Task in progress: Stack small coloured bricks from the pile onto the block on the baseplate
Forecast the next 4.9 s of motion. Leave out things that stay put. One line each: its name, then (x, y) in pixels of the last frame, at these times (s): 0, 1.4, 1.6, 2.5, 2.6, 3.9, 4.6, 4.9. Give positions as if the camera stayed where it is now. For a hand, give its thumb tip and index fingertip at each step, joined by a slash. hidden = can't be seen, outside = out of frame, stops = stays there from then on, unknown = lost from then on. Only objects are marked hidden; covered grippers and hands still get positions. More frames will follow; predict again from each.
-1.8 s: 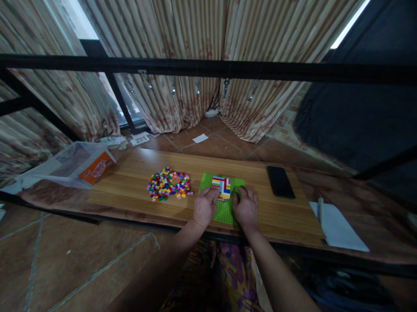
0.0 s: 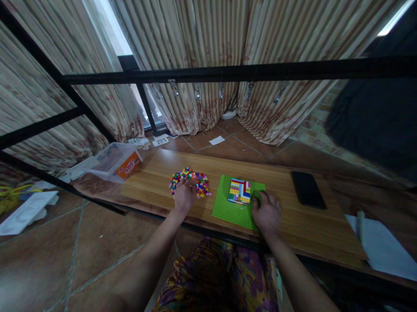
left hand: (192, 186)/(196, 182) (186, 183)/(188, 181) (187, 181)/(190, 178) (208, 200)/(213, 198) (210, 202)/(215, 198) (209, 203)/(208, 202) (211, 202)/(207, 200) (214, 204)/(213, 203)

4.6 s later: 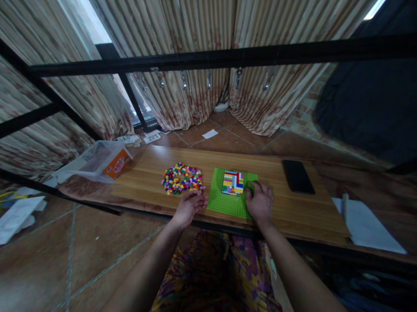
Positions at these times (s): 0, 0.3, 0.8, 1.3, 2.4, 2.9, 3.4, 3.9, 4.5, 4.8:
left hand: (205, 196)/(201, 194) (208, 197)/(207, 197) (206, 197)/(205, 197) (201, 194)/(202, 195) (200, 194)/(195, 187) (199, 193)/(202, 188) (202, 188)/(203, 190) (226, 187)/(230, 188) (225, 186)/(229, 183) (225, 186)/(228, 184)

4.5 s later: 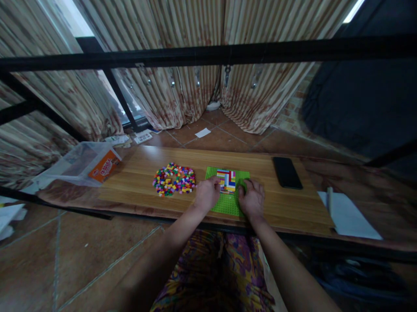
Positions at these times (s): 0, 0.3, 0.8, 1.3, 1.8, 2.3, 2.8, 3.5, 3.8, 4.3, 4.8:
small coloured brick: hidden hidden hidden hidden hidden hidden (208, 188) (219, 183) (219, 182) (219, 184) hidden
left hand: (217, 185)/(222, 182) (218, 185)/(221, 183) (218, 184)/(222, 184) (216, 185)/(220, 185) (177, 200)/(179, 199) (182, 194)/(181, 193) (206, 189)/(211, 188) (218, 185)/(221, 186) (219, 184)/(219, 184) (220, 185)/(217, 185) (186, 187)/(187, 189)

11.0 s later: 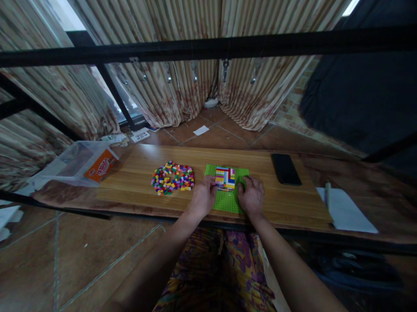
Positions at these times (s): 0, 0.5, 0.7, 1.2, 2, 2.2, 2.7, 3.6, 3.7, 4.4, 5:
small coloured brick: hidden hidden hidden hidden hidden hidden hidden hidden hidden (202, 190) (219, 186)
left hand: (215, 188)/(218, 180) (220, 186)/(224, 187) (222, 185)/(225, 187) (221, 185)/(225, 187) (220, 184)/(219, 183) (220, 184)/(218, 183) (207, 189)/(208, 191) (175, 192)/(175, 189) (177, 191)/(176, 189) (201, 191)/(205, 189) (218, 187)/(223, 186)

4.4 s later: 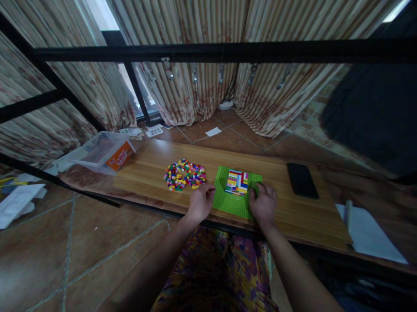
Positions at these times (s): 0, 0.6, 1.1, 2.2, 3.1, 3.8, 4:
small coloured brick: (214, 190) (231, 188) (231, 188) hidden hidden hidden hidden
left hand: (213, 191)/(217, 190) (230, 189)/(234, 189) (230, 188)/(232, 191) (226, 186)/(225, 181) (222, 185)/(218, 180) (189, 188)/(193, 189) (189, 188)/(192, 189)

